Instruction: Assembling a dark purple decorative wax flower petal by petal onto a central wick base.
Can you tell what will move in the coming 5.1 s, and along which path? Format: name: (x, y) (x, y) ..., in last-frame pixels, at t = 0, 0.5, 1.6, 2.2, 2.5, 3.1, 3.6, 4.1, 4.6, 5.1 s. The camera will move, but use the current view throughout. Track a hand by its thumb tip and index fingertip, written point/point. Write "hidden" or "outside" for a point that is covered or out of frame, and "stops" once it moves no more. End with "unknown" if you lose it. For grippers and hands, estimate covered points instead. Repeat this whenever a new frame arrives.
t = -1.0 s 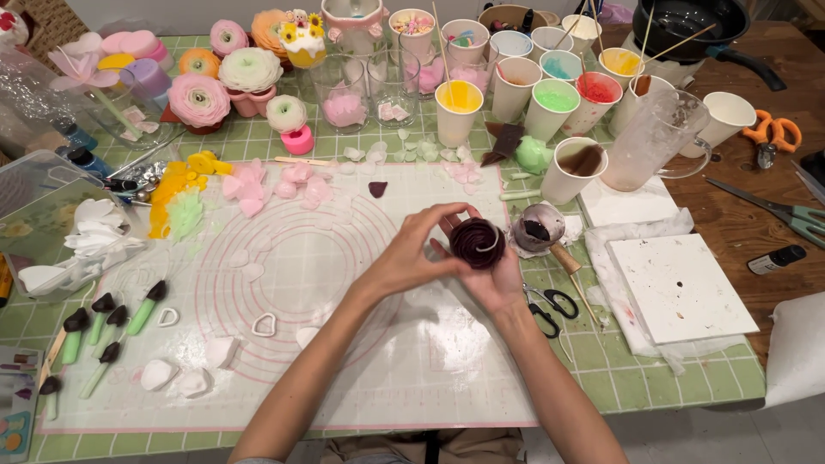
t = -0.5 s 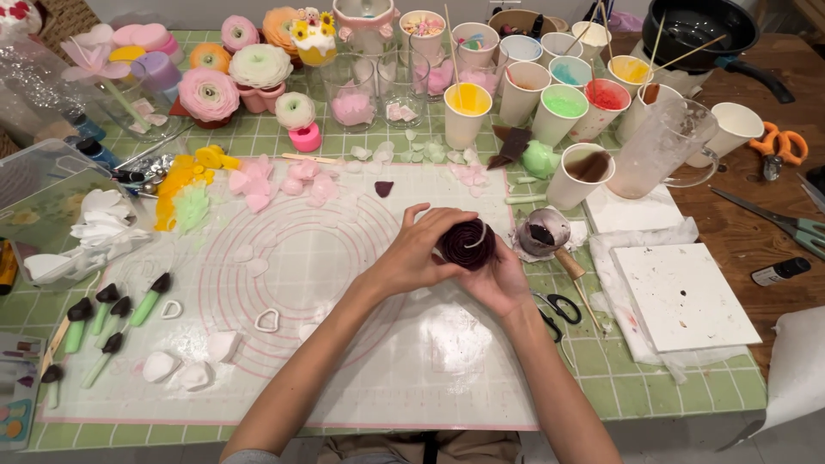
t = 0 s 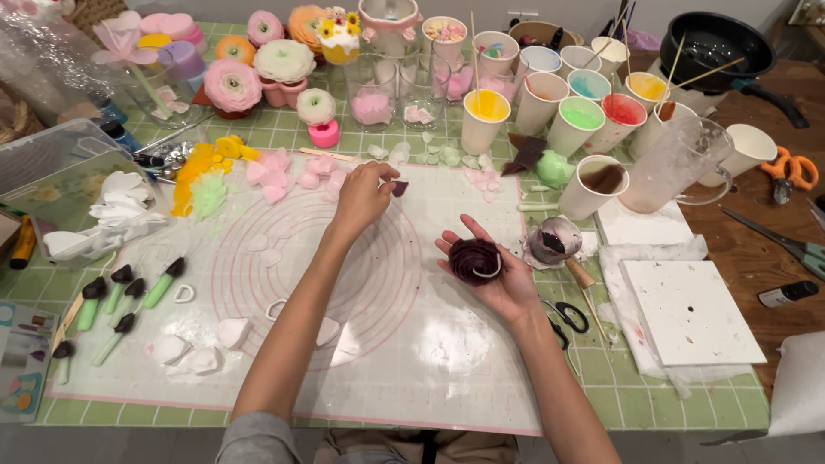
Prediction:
dark purple wax petal: (400, 188) (401, 186) hidden (551, 205) (502, 225) hidden hidden hidden hidden hidden
left hand: (392, 186)/(396, 172) (396, 189)/(395, 178) (553, 231)/(559, 235) (542, 200)/(548, 193) (488, 225)/(492, 217) (472, 260)/(480, 257) (467, 261)/(473, 259) (466, 261)/(470, 261) (462, 267)/(468, 264) (474, 256)/(469, 249)
right hand: (489, 240)/(462, 217) (476, 244)/(465, 211) (473, 244)/(461, 218) (494, 239)/(467, 217) (506, 236)/(482, 225) (489, 243)/(475, 210) (483, 254)/(476, 211) stops

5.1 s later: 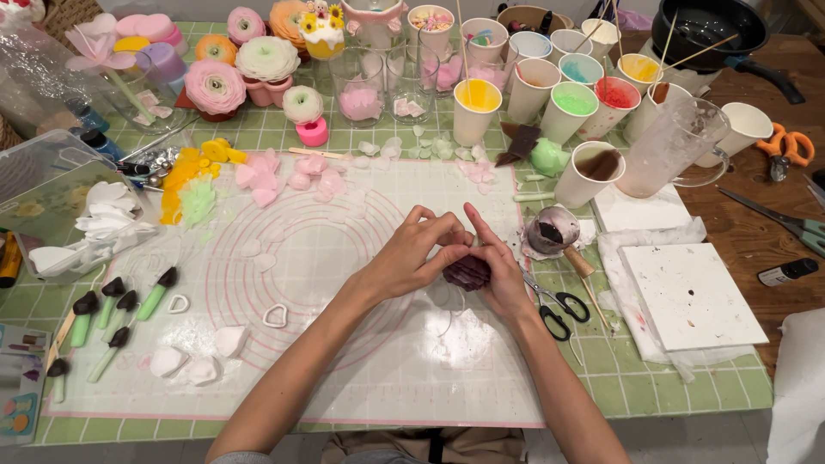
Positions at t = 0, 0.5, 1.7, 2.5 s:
left hand: (466, 251)/(461, 244) (449, 222)/(448, 234) (477, 235)/(476, 237) (478, 221)/(471, 222)
right hand: (474, 250)/(465, 207) (488, 232)/(462, 207) (515, 228)/(469, 207) (513, 228)/(476, 205)

